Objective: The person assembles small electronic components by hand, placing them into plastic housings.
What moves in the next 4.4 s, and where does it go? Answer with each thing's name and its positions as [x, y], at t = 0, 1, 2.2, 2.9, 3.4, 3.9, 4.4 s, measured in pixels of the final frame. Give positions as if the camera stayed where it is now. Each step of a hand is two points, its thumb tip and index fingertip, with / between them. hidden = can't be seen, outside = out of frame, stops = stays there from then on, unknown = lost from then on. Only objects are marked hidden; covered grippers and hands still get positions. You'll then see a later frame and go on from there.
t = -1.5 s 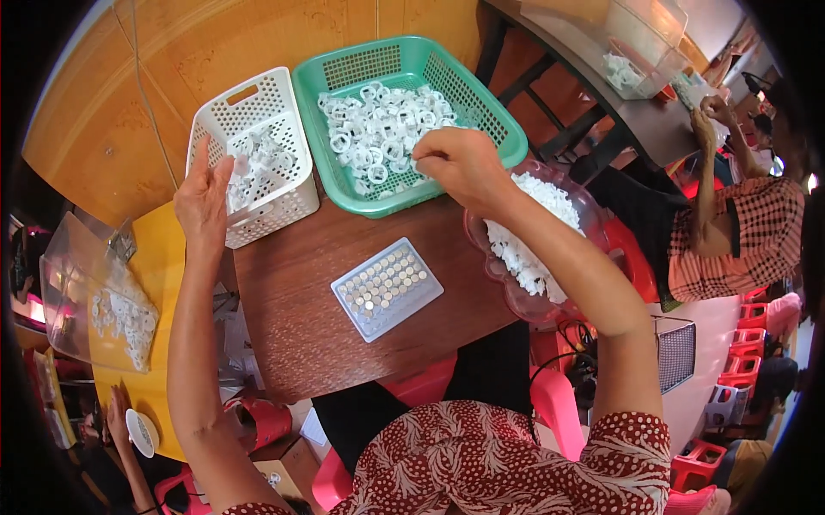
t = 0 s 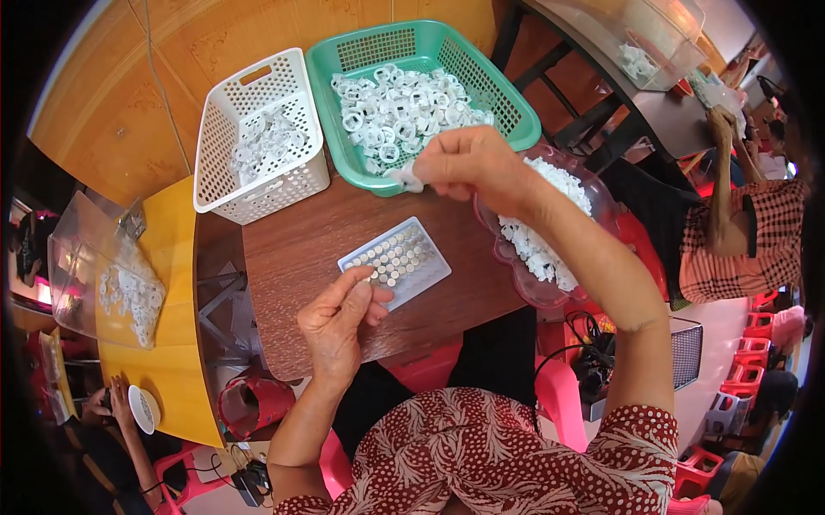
round white plastic housing: [409, 176] [394, 327] [389, 334] [369, 334] [365, 332] [378, 331] [386, 338]
left hand: [365, 285]/[369, 267] [378, 329]/[384, 310] [387, 341]/[387, 317] [363, 339]/[369, 319] [358, 339]/[363, 316] [374, 341]/[376, 317] [384, 349]/[384, 324]
right hand: [421, 170]/[426, 179] [406, 321]/[407, 330] [402, 332]/[406, 334] [392, 293]/[385, 283] [386, 297]/[389, 294] [394, 338]/[400, 332] [400, 355]/[400, 343]

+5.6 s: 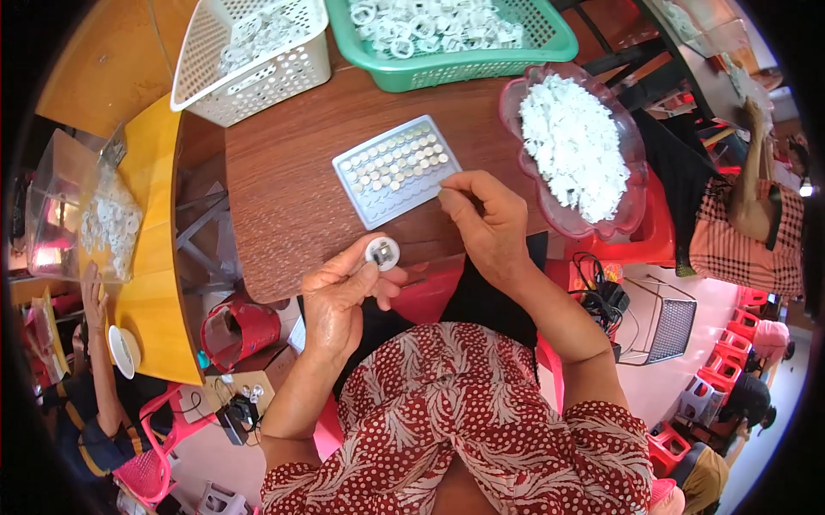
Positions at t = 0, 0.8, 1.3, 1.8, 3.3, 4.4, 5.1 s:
round white plastic housing: [382, 254] [383, 253] [389, 252] [394, 261] [398, 272] [385, 270] [374, 259]
left hand: [374, 262]/[383, 240] [374, 260]/[383, 238] [380, 260]/[389, 238] [390, 271]/[397, 244] [400, 289]/[398, 256] [384, 284]/[384, 252] [371, 267]/[376, 241]
right hand: [446, 198]/[447, 193] [445, 163]/[448, 160] [422, 236]/[425, 230] [413, 276]/[410, 254] [410, 275]/[415, 266] [389, 267]/[395, 261] [387, 254]/[389, 256]

